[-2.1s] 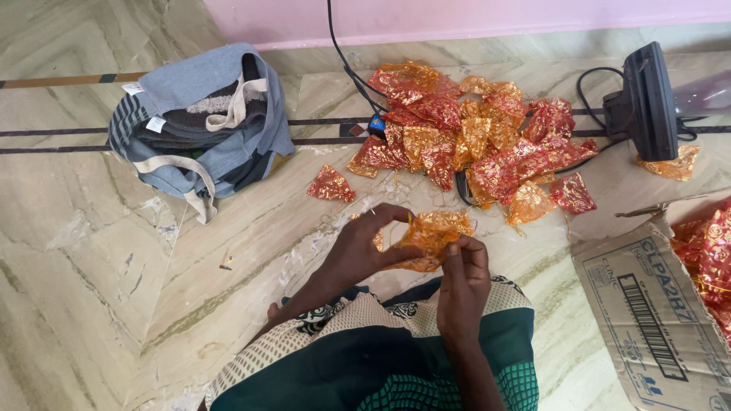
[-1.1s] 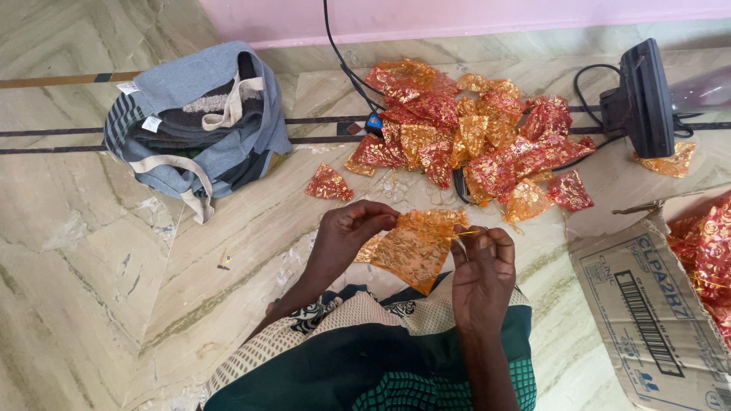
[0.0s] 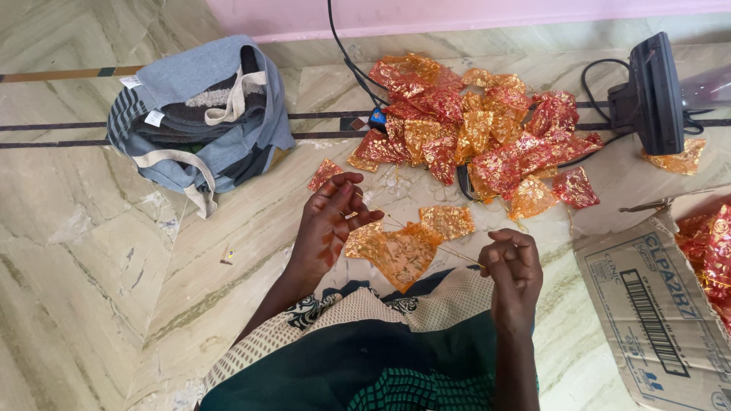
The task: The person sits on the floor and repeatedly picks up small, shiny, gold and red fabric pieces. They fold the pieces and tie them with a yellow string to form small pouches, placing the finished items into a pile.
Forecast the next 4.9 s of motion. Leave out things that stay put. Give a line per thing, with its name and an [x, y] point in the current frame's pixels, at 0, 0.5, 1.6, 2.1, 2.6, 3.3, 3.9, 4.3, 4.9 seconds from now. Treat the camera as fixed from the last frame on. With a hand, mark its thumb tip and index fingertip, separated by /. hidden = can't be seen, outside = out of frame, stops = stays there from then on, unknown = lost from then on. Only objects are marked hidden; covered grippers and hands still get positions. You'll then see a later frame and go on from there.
orange and gold drawstring pouch: [402, 256] [426, 282] hidden hidden hidden hidden hidden hidden hidden
red and gold drawstring pouch: [498, 169] [498, 169] [498, 169] [498, 169] [498, 169] [506, 179] [412, 251] [413, 239] [391, 246]
orange and gold drawstring pouch: [531, 198] [531, 198] [531, 198] [531, 198] [531, 198] [531, 200] [414, 286] [423, 275] [427, 272]
left hand: [345, 188]/[360, 181] [329, 183]/[345, 181] [399, 273]/[410, 258] [397, 280]/[408, 265] [397, 285]/[408, 270] [404, 279]/[411, 267] [410, 253]/[427, 223] [400, 239]/[391, 231] [380, 226]/[388, 213]
right hand: [493, 253]/[495, 236] [541, 238]/[526, 232] unknown

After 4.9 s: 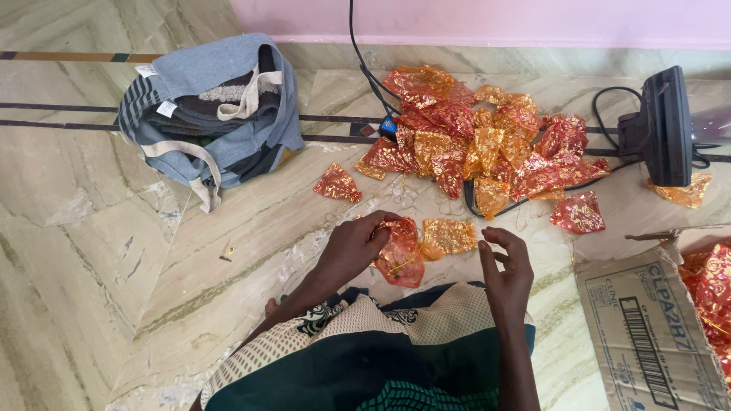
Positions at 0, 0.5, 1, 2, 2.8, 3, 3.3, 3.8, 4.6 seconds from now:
red and gold drawstring pouch: [400, 252] [374, 243] [403, 263] [414, 266] [428, 245] [415, 260] [423, 259] [411, 272] [421, 311]
left hand: [388, 232]/[396, 219] [362, 204]/[373, 198] [408, 239]/[406, 228] [415, 249]/[422, 237] [407, 230]/[406, 218] [410, 238]/[407, 225] [409, 237]/[401, 230] [418, 258]/[424, 236] [417, 287]/[417, 270]
right hand: [482, 245]/[486, 229] [434, 270]/[430, 256] [423, 267]/[444, 226] [452, 263]/[446, 249] [461, 259]/[457, 248] [454, 260]/[454, 249] [466, 258]/[460, 242] [444, 269]/[453, 249] [456, 287]/[452, 276]

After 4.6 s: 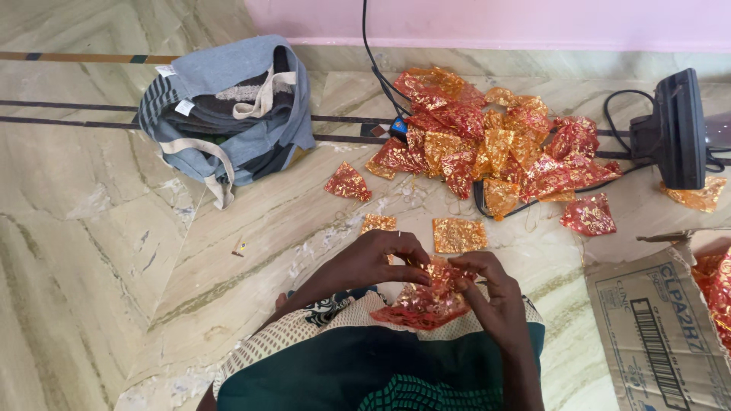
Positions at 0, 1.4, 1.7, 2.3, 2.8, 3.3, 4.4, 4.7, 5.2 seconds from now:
red and gold drawstring pouch: [427, 300] [448, 260] [450, 268] [469, 260] [463, 269] [443, 272] [456, 254] [458, 269] [412, 306]
left hand: [423, 281]/[423, 264] [417, 242]/[423, 224] [423, 238]/[427, 222] [415, 230]/[426, 220] [420, 233]/[425, 197] [424, 237]/[429, 230] [375, 193]/[385, 195] [378, 196]/[388, 201] [403, 211]/[409, 213]
right hand: [462, 282]/[458, 272] [493, 252]/[498, 230] [497, 253]/[498, 234] [520, 251]/[512, 241] [518, 258]/[518, 241] [507, 260]/[503, 248] [570, 259]/[569, 252] [556, 256]/[553, 249] [409, 291]/[407, 270]

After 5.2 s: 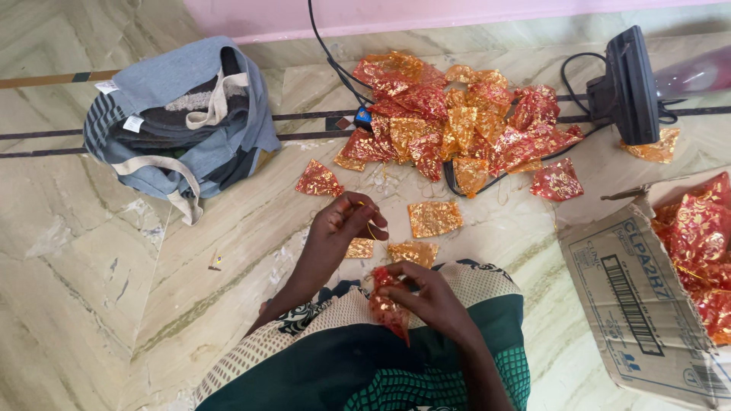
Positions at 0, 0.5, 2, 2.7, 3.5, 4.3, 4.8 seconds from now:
red and gold drawstring pouch: [389, 303] outside hidden hidden hidden hidden hidden
orange and gold drawstring pouch: [412, 253] [412, 253] [419, 243] [451, 230] [438, 200] [427, 263] [457, 274]
left hand: [368, 209]/[375, 210] [362, 218]/[369, 200] [442, 224]/[438, 199] [440, 207]/[437, 195] [434, 189]/[423, 178] [451, 243]/[468, 217] [453, 236]/[458, 197]
right hand: [386, 288]/[382, 266] outside [445, 226]/[463, 219] [498, 225]/[498, 219] [578, 240]/[571, 235] [470, 251]/[474, 234] [492, 254]/[486, 240]

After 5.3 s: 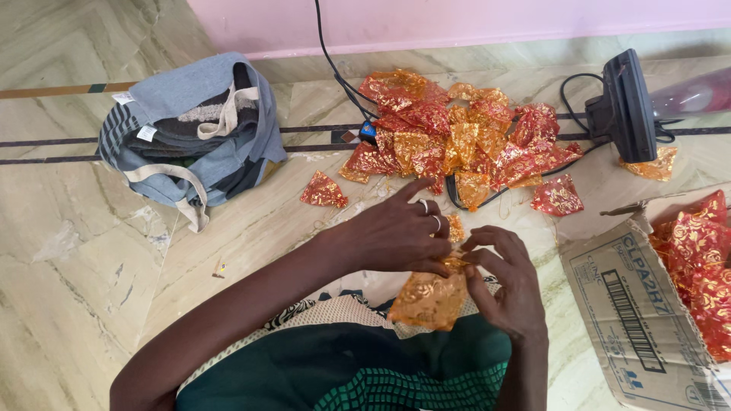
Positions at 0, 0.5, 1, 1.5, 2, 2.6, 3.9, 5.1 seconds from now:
orange and gold drawstring pouch: [432, 296] [440, 278] [452, 271] [475, 282] [472, 294] [479, 269] [472, 266] [447, 290]
left hand: [444, 278]/[438, 252] [445, 269]/[431, 246] [452, 258]/[454, 237] [456, 224]/[462, 215] [469, 241]/[465, 229] [462, 255]/[467, 242] [467, 230]/[466, 232] [460, 277]/[465, 253]
right hand: [469, 270]/[468, 261] [503, 261]/[471, 256] [486, 260]/[490, 235] [518, 251]/[514, 238] [501, 260]/[508, 241] [513, 257]/[521, 243] [499, 260]/[494, 246] [482, 263]/[493, 239]

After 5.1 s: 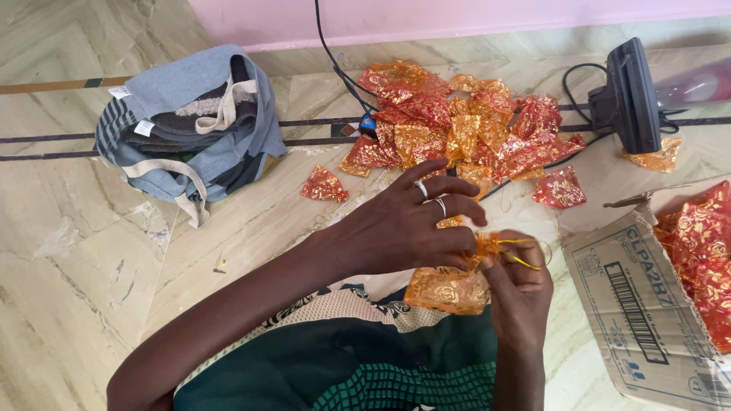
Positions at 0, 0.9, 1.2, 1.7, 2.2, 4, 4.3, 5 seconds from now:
orange and gold drawstring pouch: [450, 283] [443, 265] [453, 259] [461, 248] [458, 238] hidden hidden hidden
orange and gold drawstring pouch: [448, 221] [448, 221] [448, 221] [448, 221] [448, 221] [448, 221] [448, 221] [426, 220]
left hand: [464, 271]/[469, 246] [439, 258]/[428, 228] [445, 251]/[445, 228] [439, 242]/[441, 222] [427, 214]/[439, 196] [432, 225]/[443, 205] [421, 208]/[428, 193] [415, 212]/[420, 200]
right hand: [486, 257]/[498, 232] [503, 247]/[491, 238] [487, 259]/[501, 231] [532, 256]/[537, 243] [534, 239]/[541, 230] unknown

